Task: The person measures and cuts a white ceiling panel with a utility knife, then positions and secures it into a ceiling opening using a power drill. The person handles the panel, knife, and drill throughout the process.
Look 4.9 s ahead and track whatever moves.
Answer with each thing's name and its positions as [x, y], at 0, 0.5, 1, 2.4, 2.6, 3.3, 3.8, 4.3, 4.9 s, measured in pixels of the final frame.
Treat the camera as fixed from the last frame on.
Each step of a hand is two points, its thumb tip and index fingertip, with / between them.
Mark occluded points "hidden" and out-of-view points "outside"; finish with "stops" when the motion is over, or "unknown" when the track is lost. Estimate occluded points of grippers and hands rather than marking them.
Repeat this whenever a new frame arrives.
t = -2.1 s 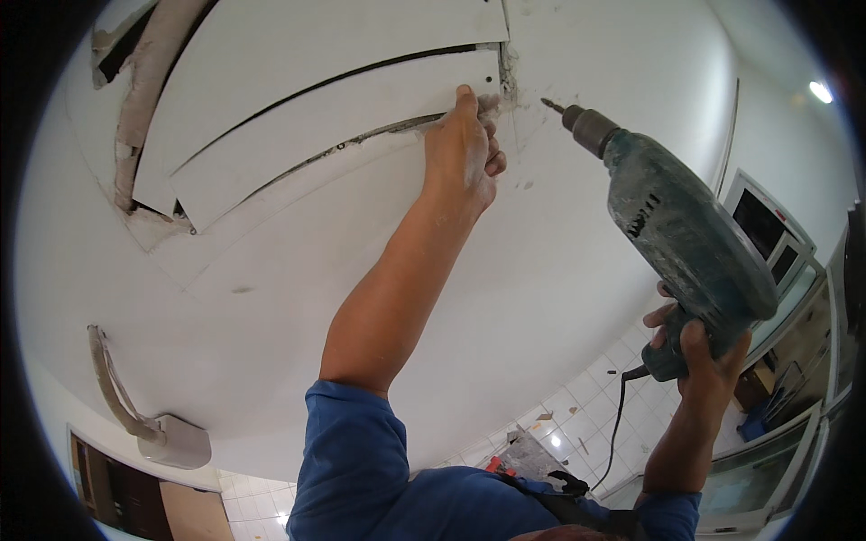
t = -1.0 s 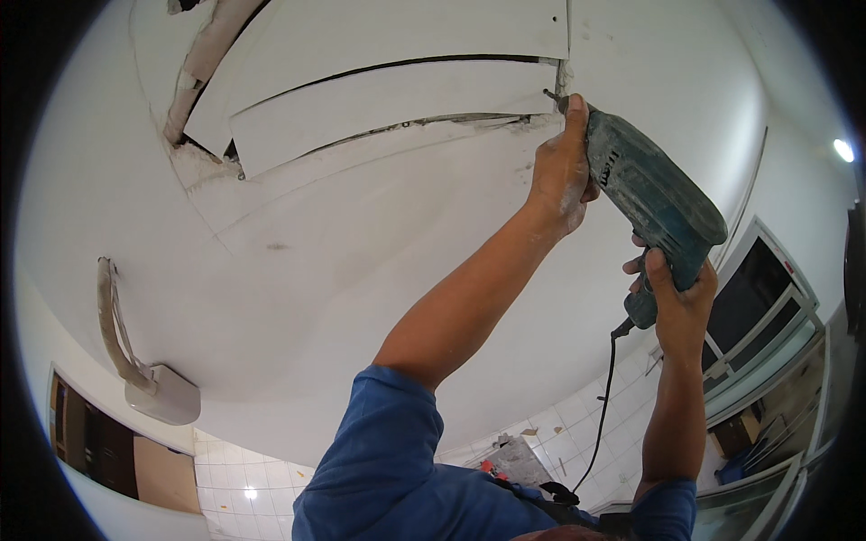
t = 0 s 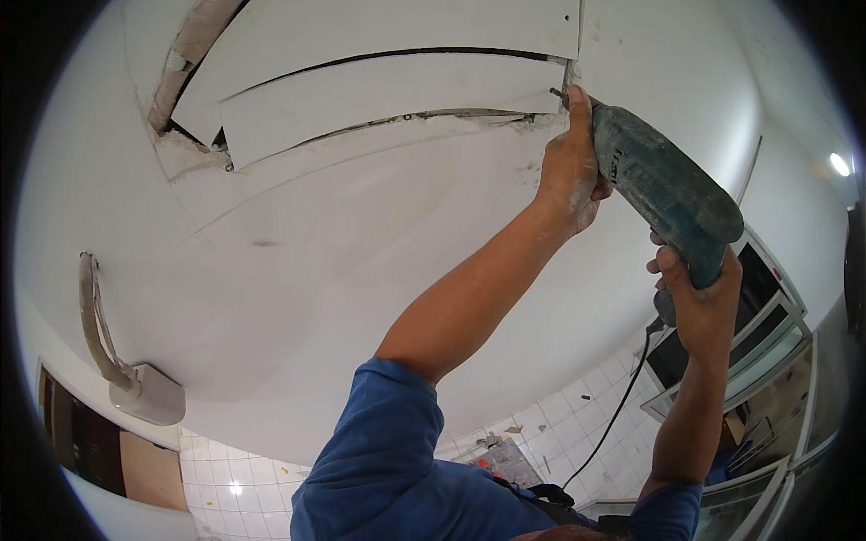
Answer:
teal corded power drill: [666, 188] [691, 281] [656, 318] [599, 328] [600, 325] [599, 331] [597, 267] [580, 200] [587, 187]
small black screws: hidden hidden [500, 366] [423, 223] [421, 221] [420, 219] [377, 151] [353, 125] [347, 123]
left hand: [567, 88]/[609, 143] [542, 345]/[556, 336] [497, 338]/[511, 347] [391, 214]/[415, 204] [397, 216]/[414, 204] [396, 218]/[425, 218] [360, 158]/[392, 144] [343, 136]/[377, 118] [336, 130]/[361, 110]
right hand: [660, 244]/[670, 232] [683, 345]/[690, 312] [656, 388]/[661, 344] [611, 414]/[623, 345] [611, 412]/[622, 344] [600, 418]/[620, 354] [609, 380]/[631, 305] [608, 325]/[645, 246] [618, 322]/[654, 244]

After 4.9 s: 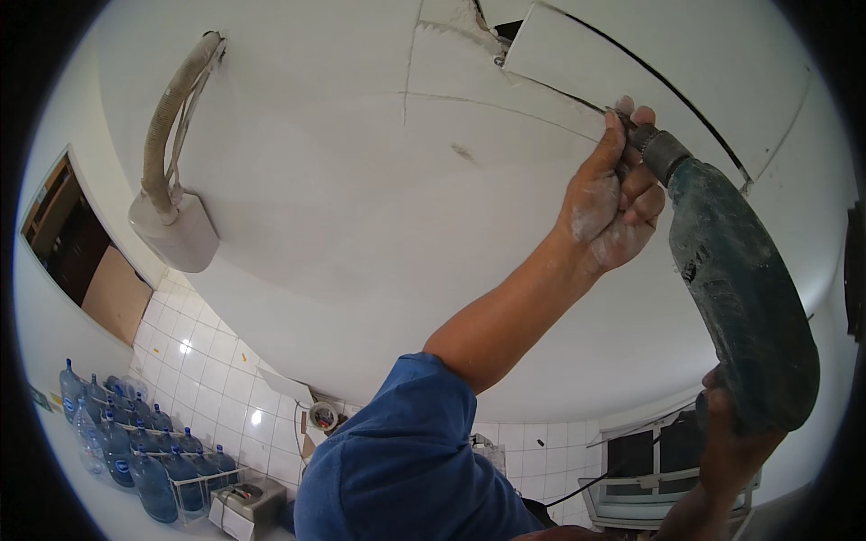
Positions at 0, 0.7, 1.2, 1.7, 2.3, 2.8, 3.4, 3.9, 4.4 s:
teal corded power drill: [741, 287] [729, 382] [719, 429] [667, 451] [667, 464] [668, 465] [665, 465] [655, 460] [624, 454]
small black screws: [613, 112] [619, 195] [596, 388] [602, 433] [601, 443] [607, 440] [595, 426] [607, 372] [603, 320]
left hand: [600, 110]/[631, 112] [613, 195]/[623, 210] [602, 359]/[617, 365] [611, 419]/[624, 416] [610, 439]/[622, 430] [608, 443]/[629, 435] [610, 413]/[608, 420] [615, 345]/[613, 368] [603, 296]/[609, 322]
right hand: [714, 390]/[754, 349] [701, 471]/[729, 419] [661, 486]/[679, 449] [630, 484]/[645, 461] [630, 493]/[645, 472] [632, 492]/[646, 474] [629, 495]/[641, 474] [626, 503]/[634, 472] [608, 505]/[617, 467]

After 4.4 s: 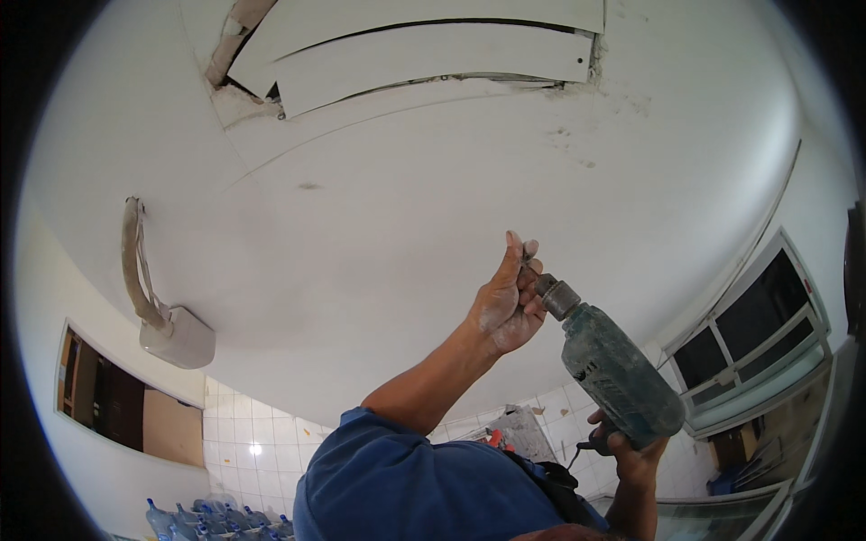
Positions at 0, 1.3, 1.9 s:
teal corded power drill: [617, 373] [629, 243] [562, 91]
small black screws: [522, 252] [423, 128] [371, 79]
left hand: [505, 231]/[534, 250] [403, 134]/[451, 111] [349, 91]/[390, 55]
right hand: [613, 434]/[623, 389] [627, 373]/[673, 278] [632, 222]/[657, 152]

